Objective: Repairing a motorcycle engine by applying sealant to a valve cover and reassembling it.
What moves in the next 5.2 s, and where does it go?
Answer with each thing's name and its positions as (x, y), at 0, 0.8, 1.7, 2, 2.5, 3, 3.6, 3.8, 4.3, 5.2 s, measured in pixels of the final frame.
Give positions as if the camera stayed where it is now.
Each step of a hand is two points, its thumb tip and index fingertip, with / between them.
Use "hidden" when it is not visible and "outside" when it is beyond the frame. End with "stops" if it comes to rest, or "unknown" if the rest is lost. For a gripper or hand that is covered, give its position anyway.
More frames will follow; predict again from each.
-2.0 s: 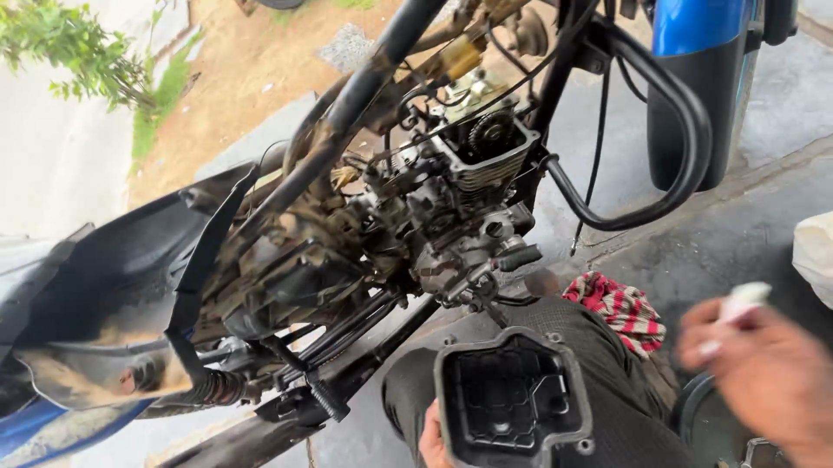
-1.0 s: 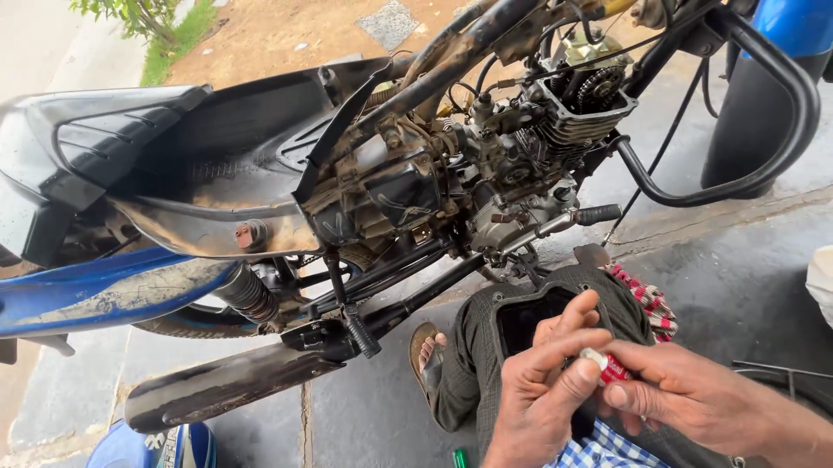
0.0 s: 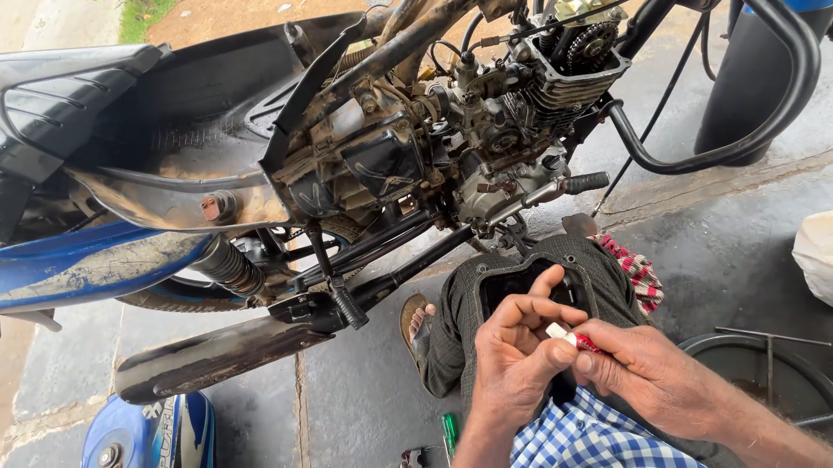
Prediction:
red sealant tube: (587, 343) (636, 350) (651, 442) (652, 409) (646, 369) (629, 340) (601, 337) (595, 351) (585, 348) (566, 347)
left hand: (572, 343)/(558, 328) (558, 395)/(558, 379) (579, 392)/(568, 378) (573, 399)/(558, 382) (571, 399)/(561, 381) (549, 363)/(534, 353) (565, 345)/(547, 324) (587, 359)/(570, 337) (581, 359)/(582, 333) (551, 346)/(556, 327)
right hand: (579, 356)/(547, 330) (644, 355)/(623, 352) (641, 461)/(639, 443) (641, 437)/(638, 426) (636, 390)/(626, 374) (612, 356)/(605, 346) (603, 345)/(586, 337) (602, 355)/(584, 358) (594, 358)/(578, 357) (582, 352)/(562, 353)

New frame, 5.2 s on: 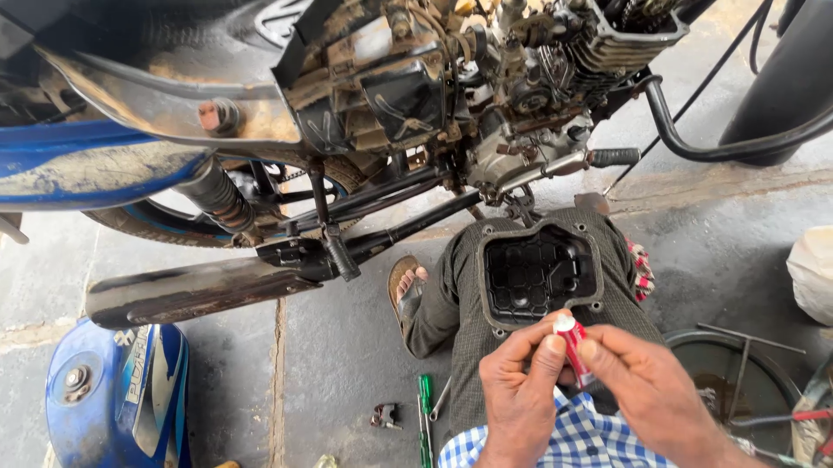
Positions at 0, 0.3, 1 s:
right hand: (587, 350)/(565, 348) (587, 346)/(572, 335) (581, 340)/(572, 331)

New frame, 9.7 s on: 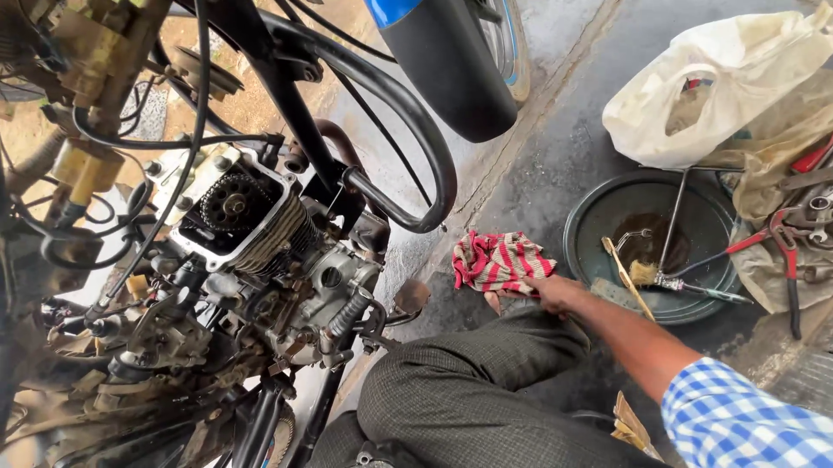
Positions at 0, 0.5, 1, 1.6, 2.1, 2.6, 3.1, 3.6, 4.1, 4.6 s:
right hand: (555, 303)/(525, 276) (553, 292)/(535, 279) (592, 304)/(569, 297) outside outside outside outside outside outside outside

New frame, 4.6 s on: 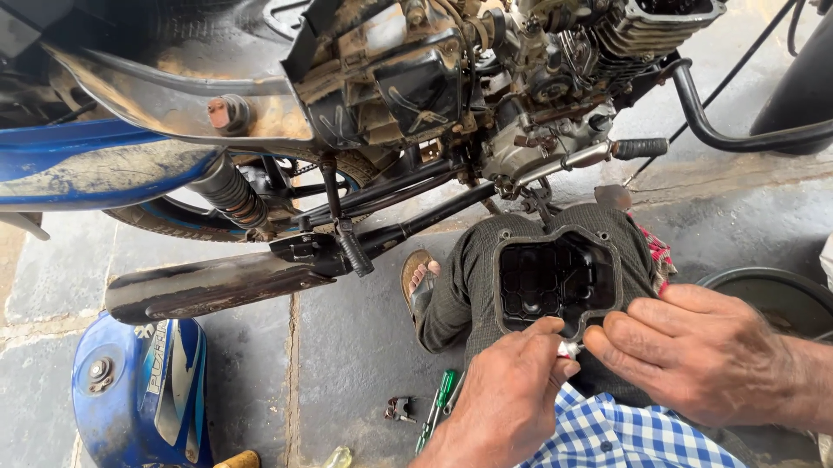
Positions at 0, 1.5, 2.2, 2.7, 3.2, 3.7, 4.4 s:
red sealant tube: (565, 350) (574, 368) (549, 329) (521, 379) hidden hidden (604, 332)
thin metal pick tool: (582, 347) (599, 364) (740, 274) (712, 282) hidden hidden hidden
left hand: (571, 361)/(557, 333) (563, 370)/(554, 344) (555, 350)/(555, 324) (533, 378)/(541, 368) unknown
right hand: (620, 359)/(591, 330) (624, 372)/(621, 360) (807, 297)/(787, 284) (722, 306)/(719, 296) (648, 316)/(643, 311) (634, 328)/(627, 320) (644, 352)/(598, 303)

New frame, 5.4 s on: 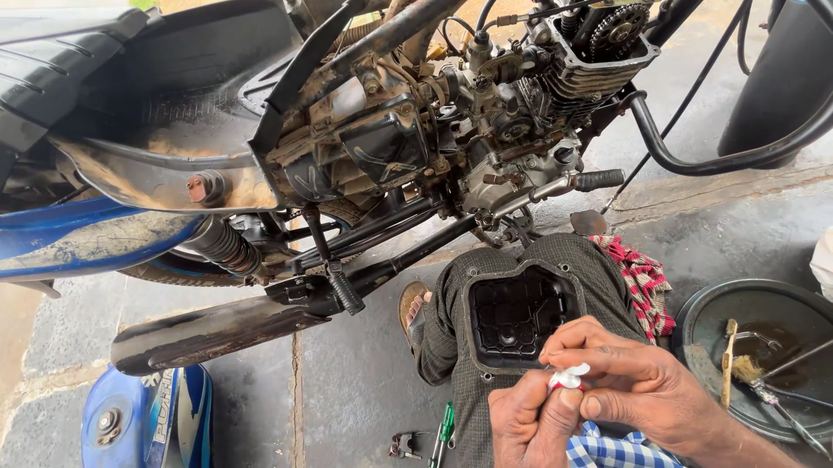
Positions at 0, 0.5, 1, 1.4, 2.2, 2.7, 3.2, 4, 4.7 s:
black metal valve cover: (523, 317) (523, 317) (523, 317) (522, 335) (521, 327) (523, 315) stops
red sealant tube: (562, 381) (551, 376) (546, 371) (456, 395) (471, 401) (470, 394) stops
left hand: (574, 384)/(583, 387) (561, 376)/(575, 379) (553, 376)/(566, 366) (487, 384)/(474, 373) (495, 398)/(477, 352) (499, 391)/(477, 349) stops
right hand: (588, 410)/(554, 372) (575, 401)/(554, 364) (584, 387)/(575, 352) (545, 349)/(524, 293) (500, 341)/(463, 304) (499, 375)/(463, 336) (517, 401)/(462, 369) (580, 400)/(529, 400) (547, 408)/(481, 340)

